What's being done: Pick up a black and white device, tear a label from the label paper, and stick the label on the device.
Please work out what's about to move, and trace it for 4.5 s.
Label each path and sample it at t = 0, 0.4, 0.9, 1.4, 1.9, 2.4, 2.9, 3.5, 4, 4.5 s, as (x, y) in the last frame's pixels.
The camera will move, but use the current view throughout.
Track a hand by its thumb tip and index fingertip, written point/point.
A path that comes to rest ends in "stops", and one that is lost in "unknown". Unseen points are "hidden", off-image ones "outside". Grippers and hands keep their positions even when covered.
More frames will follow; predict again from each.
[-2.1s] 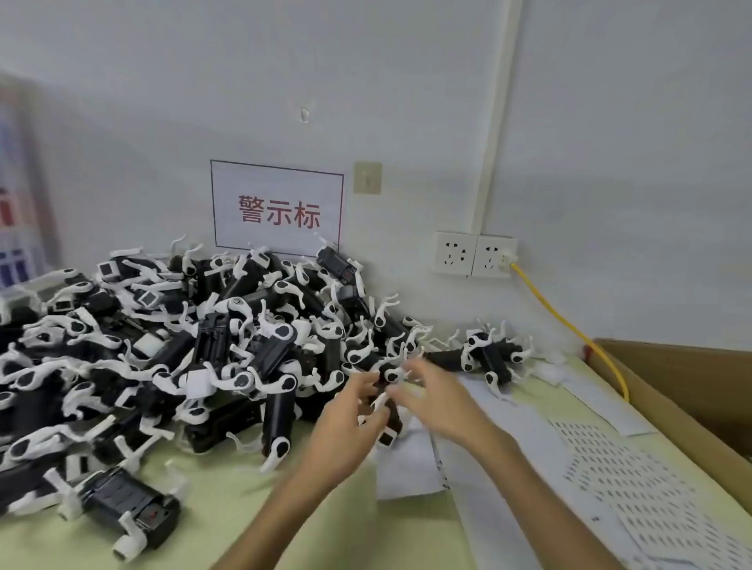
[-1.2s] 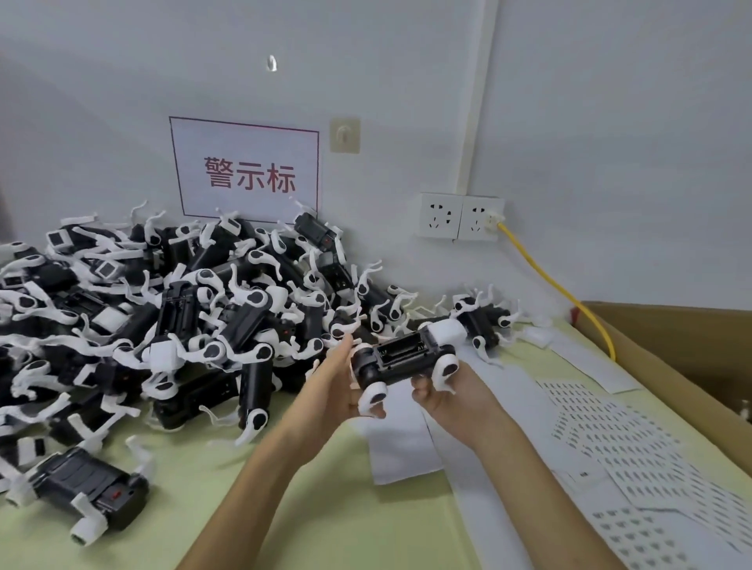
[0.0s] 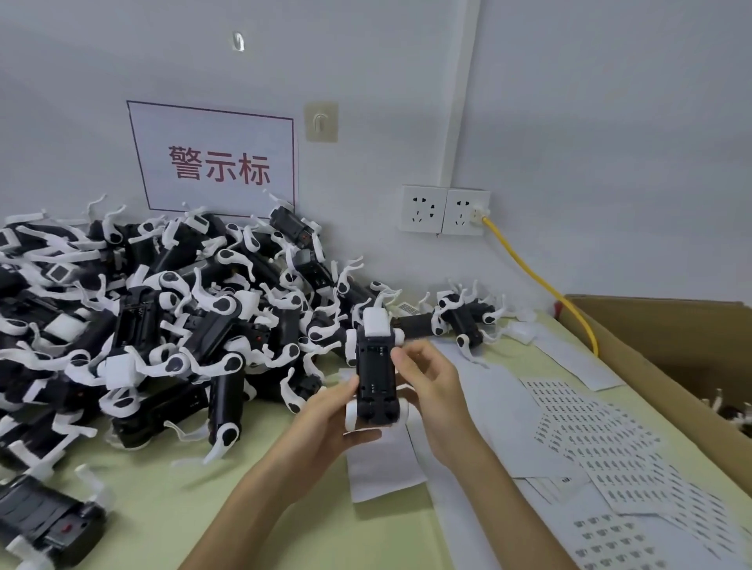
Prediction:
black and white robot dog device: (376, 374) (382, 381) (357, 377) (349, 378) (333, 372) (292, 372) (333, 378) (355, 387) (369, 398) (382, 410)
white label sheet: (384, 454) (384, 454) (384, 454) (384, 454) (372, 438) (415, 346) (412, 349) (406, 357) (392, 355) (394, 366)
left hand: (362, 367)/(393, 367) (377, 389)/(387, 378) (366, 379)/(378, 375) (355, 366)/(371, 386) (331, 360)/(353, 354) (285, 344)/(317, 354) (320, 359)/(352, 355) (356, 376)/(379, 374) (377, 390)/(396, 396) (384, 406)/(396, 416)
right hand: (389, 354)/(389, 362) (375, 362)/(383, 359) (369, 380)/(362, 353) (413, 409)/(435, 369) (391, 500)/(365, 442) (461, 340)/(458, 332) (451, 360)/(465, 346) (418, 377)/(438, 345) (392, 380)/(404, 371) (397, 380)/(404, 392)

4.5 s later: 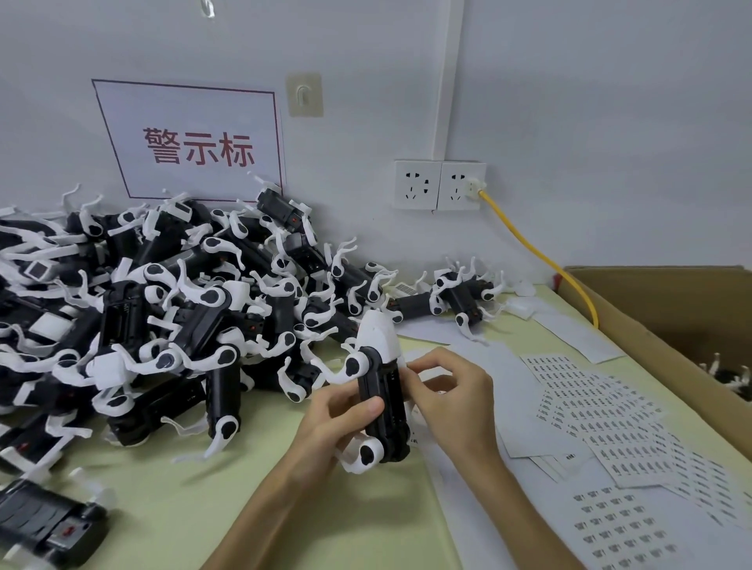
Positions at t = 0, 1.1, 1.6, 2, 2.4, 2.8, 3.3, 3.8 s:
black and white robot dog device: (382, 397) (368, 391) (347, 382) (352, 380) (375, 393) (388, 403) (391, 403) (329, 348)
white label sheet: (392, 353) (416, 385) (413, 393) (413, 392) (410, 390) (419, 394) (426, 395) (399, 378)
left hand: (384, 394)/(396, 403) (371, 382)/(388, 389) (345, 362)/(384, 363) (347, 368)/(383, 359) (383, 388)/(393, 396) (391, 410)/(395, 392) (395, 414)/(392, 396) (335, 356)/(333, 362)
right hand: (396, 365)/(404, 377) (434, 340)/(432, 346) (402, 369)/(402, 358) (406, 358)/(408, 363) (406, 359)/(398, 371) (402, 366)/(400, 374) (413, 363)/(415, 370) (403, 369)/(378, 350)

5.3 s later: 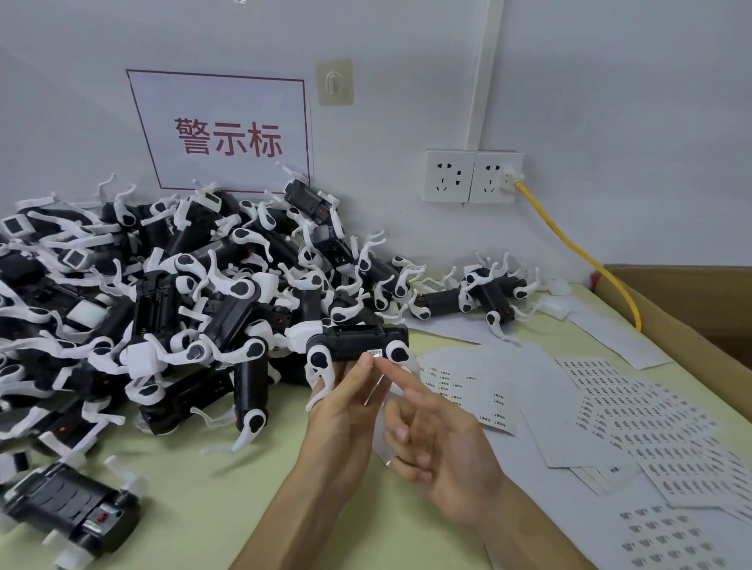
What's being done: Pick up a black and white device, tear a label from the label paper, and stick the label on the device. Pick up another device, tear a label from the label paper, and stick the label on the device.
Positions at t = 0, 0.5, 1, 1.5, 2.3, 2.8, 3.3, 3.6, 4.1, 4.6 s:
black and white robot dog device: (355, 343) (354, 344) (350, 346) (342, 350) (348, 345) (465, 332) hidden hidden hidden hidden
black and white robot dog device: (290, 369) (290, 369) (290, 369) (290, 369) (290, 369) (290, 369) (290, 369) (332, 377) (351, 357) (396, 346)
white label sheet: (458, 388) (458, 388) (458, 388) (458, 388) (458, 388) (458, 388) (458, 388) (458, 388) (468, 380) (477, 387)
left hand: (375, 360)/(369, 350) (376, 360)/(367, 352) (370, 359)/(354, 364) (356, 356)/(356, 357) (365, 355)/(364, 347) (421, 391)/(432, 378) (328, 366)/(319, 355) (321, 364)/(323, 355) (297, 335)/(303, 334) (338, 346)/(348, 346)
right hand: (399, 396)/(366, 363) (398, 394)/(363, 364) (399, 397)/(360, 367) (403, 392)/(356, 369) (432, 370)/(411, 345) (495, 332)/(479, 347) (581, 327)/(553, 311) (514, 336)/(494, 334) (414, 387)/(413, 359) (398, 400)/(412, 357)

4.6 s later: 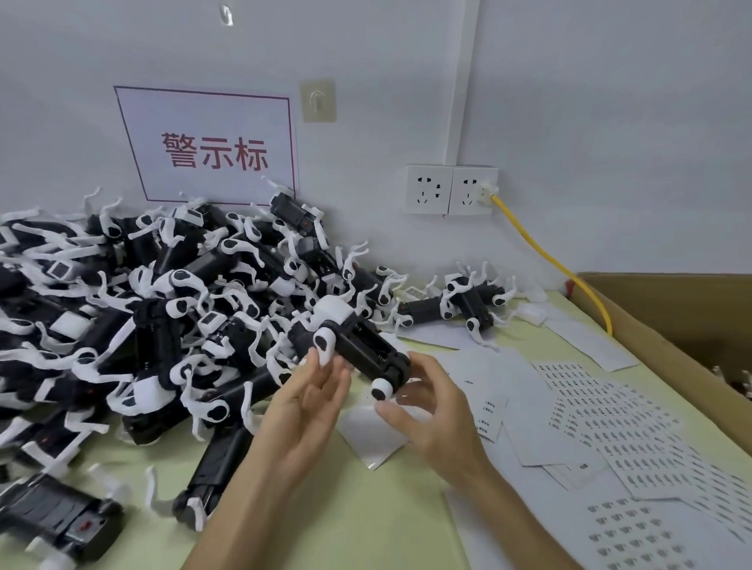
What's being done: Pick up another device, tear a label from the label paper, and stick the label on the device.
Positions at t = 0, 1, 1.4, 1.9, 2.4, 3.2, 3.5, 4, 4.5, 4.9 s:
black and white robot dog device: (362, 347) (345, 352) (361, 362) (363, 369) (366, 377) (376, 379) (382, 384) (397, 398) (401, 406) (386, 390)
white label sheet: (452, 394) (452, 394) (433, 384) (428, 394) (424, 370) (416, 400) (420, 409) (433, 423) (443, 436) (425, 406)
left hand: (320, 353)/(330, 352) (336, 345)/(368, 366) (347, 355)/(379, 365) (351, 372)/(376, 367) (354, 352)/(379, 367) (370, 373)/(394, 373) (379, 383)/(396, 373) (398, 402)/(402, 376) (403, 414)/(402, 384) (390, 399)/(385, 371)
right hand: (378, 403)/(391, 362) (381, 405)/(380, 399) (422, 399)/(449, 357) (431, 379)/(435, 360) (444, 360)/(449, 344) (408, 376)/(406, 356) (401, 381)/(408, 363) (408, 378)/(414, 376) (425, 374)/(425, 382) (443, 356)/(442, 359)

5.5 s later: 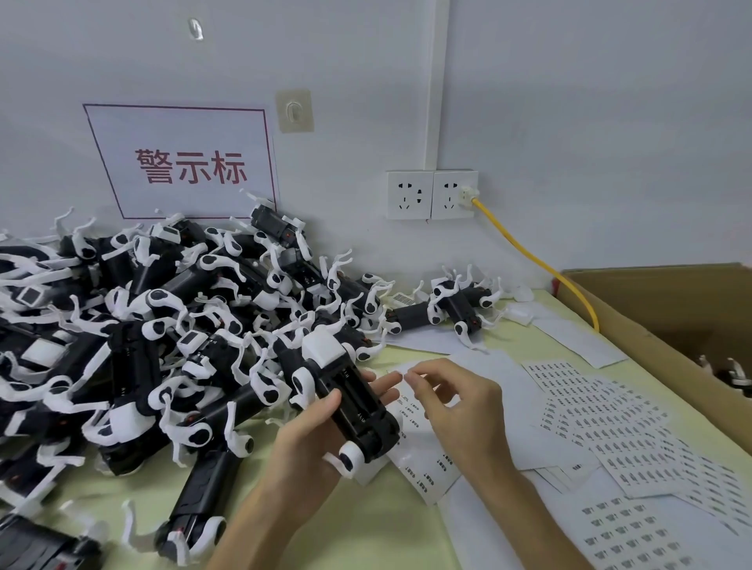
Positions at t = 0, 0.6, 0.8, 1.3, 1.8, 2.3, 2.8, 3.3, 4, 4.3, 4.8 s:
black and white robot dog device: (350, 397) (355, 401) (367, 408) (355, 398) (315, 355) (316, 358) (316, 363) (311, 366) (309, 367) (307, 368) (302, 372)
left hand: (357, 388)/(385, 376) (371, 389)/(393, 375) (379, 406)/(392, 382) (368, 403)/(362, 371) (312, 367)/(337, 354) (342, 373)/(349, 364) (341, 379)/(344, 368) (338, 377)/(335, 395) (334, 376)/(325, 395) (334, 375)/(323, 394) (327, 376)/(320, 404)
right hand: (409, 374)/(406, 375) (405, 375)/(403, 368) (404, 379)/(402, 382) (409, 379)/(411, 385) (395, 393)/(359, 360) (361, 424)/(336, 374) (356, 428)/(333, 379) (355, 422)/(328, 378) stops

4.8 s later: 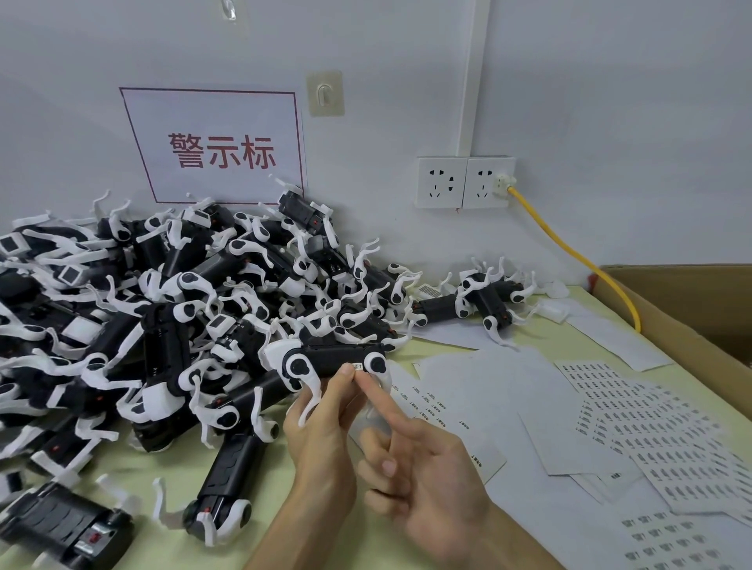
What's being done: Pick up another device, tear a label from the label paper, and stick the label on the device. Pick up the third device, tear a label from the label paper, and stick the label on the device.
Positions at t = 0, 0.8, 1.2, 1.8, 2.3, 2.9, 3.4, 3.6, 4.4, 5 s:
black and white robot dog device: (329, 361) (325, 363) (318, 360) (337, 359) (358, 359) (406, 347) hidden hidden hidden hidden
black and white robot dog device: (323, 354) (323, 354) (323, 354) (323, 354) (323, 354) (323, 354) (323, 354) (323, 351) (423, 363) (391, 374)
left hand: (354, 366)/(347, 394) (342, 365)/(346, 390) (333, 363)/(343, 381) (353, 364)/(365, 372) (388, 368)/(386, 365) (395, 399)/(411, 374) (347, 379)/(332, 370) (340, 381)/(346, 392) (428, 413)/(434, 417) (392, 369)/(414, 365)
right hand: (380, 415)/(353, 373) (390, 411)/(343, 379) (400, 408)/(353, 378) (442, 383)/(399, 363) (405, 385)/(395, 349) (444, 355)/(429, 364) (599, 334)/(562, 319) (530, 338)/(503, 332) (418, 377)/(412, 359) (402, 393)/(393, 353)

